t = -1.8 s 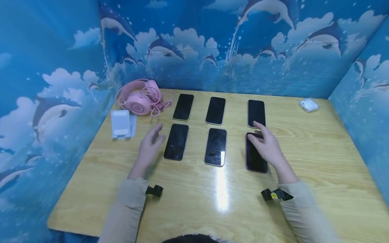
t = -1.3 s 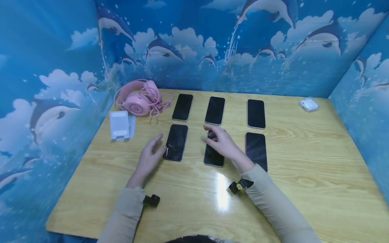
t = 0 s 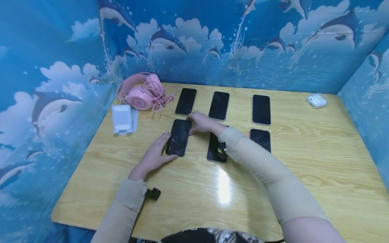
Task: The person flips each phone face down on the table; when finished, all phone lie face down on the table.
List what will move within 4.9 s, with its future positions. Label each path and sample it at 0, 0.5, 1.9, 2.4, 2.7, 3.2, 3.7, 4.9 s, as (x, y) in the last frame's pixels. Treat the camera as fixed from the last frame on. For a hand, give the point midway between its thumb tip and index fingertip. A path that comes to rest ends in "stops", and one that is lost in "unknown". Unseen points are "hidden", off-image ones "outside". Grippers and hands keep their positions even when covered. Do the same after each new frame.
blue phone: (179, 138) (179, 138) (180, 132) (176, 132) (176, 132) (175, 131) (172, 133) (173, 135)
left hand: (174, 144) (174, 144) (174, 140) (174, 140) (172, 138) (171, 139) (167, 140) (195, 143)
right hand: (188, 127) (188, 126) (181, 118) (178, 116) (177, 115) (176, 117) (173, 120) (206, 130)

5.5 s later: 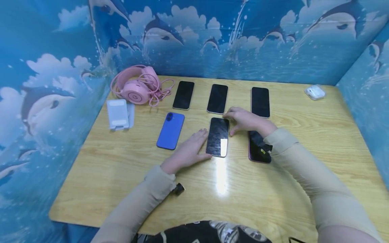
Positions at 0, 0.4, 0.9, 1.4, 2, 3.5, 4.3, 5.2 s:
white phone: (218, 137) (218, 137) (218, 138) (215, 135) (210, 132) (205, 134) (211, 136) (211, 135)
left hand: (210, 143) (212, 145) (213, 145) (212, 144) (210, 141) (203, 141) (208, 142) (222, 143)
right hand: (226, 126) (224, 126) (224, 127) (220, 122) (211, 118) (208, 120) (213, 121) (228, 121)

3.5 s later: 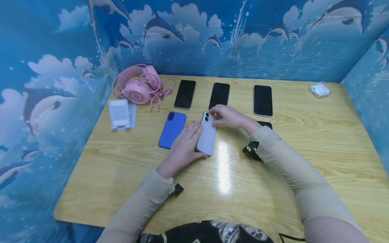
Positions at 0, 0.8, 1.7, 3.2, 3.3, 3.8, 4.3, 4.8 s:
pink phone: (263, 139) (263, 139) (263, 139) (263, 143) (263, 142) (259, 138) (253, 136) (245, 136)
left hand: (204, 141) (209, 141) (224, 143) (260, 151) (260, 151) (257, 147) (251, 145) (243, 143)
right hand: (209, 119) (215, 120) (230, 121) (270, 129) (270, 128) (265, 121) (254, 120) (249, 123)

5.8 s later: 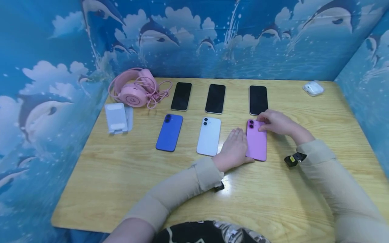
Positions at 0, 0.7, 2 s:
left hand: (250, 146) (245, 141) (175, 103)
right hand: (257, 125) (257, 126) (205, 99)

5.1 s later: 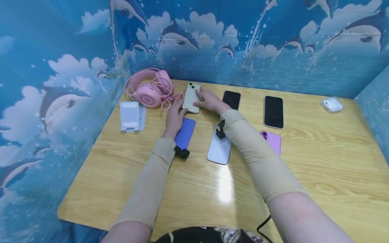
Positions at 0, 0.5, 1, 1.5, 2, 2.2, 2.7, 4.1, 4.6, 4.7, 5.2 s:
pale lavender-white phone: (231, 101) (231, 101) (231, 101) (232, 106) (231, 106) (232, 107) (232, 106) (220, 101) (226, 105) (227, 105) (230, 107)
left hand: (185, 103) (187, 105) (214, 105) (223, 112) (224, 113) (224, 113) (226, 114) (216, 103) (218, 108) (220, 109) (221, 112)
right hand: (193, 96) (196, 98) (235, 98) (238, 101) (237, 99) (237, 99) (238, 96) (221, 110) (228, 113) (231, 114) (236, 115)

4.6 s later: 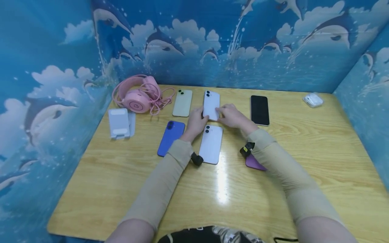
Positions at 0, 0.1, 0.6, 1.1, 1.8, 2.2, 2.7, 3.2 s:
left hand: (206, 109) (207, 110) (209, 113) (223, 112) (249, 123) (252, 120) (252, 118) (252, 108)
right hand: (216, 114) (218, 114) (223, 116) (261, 113) (267, 120) (268, 120) (265, 112) (255, 112)

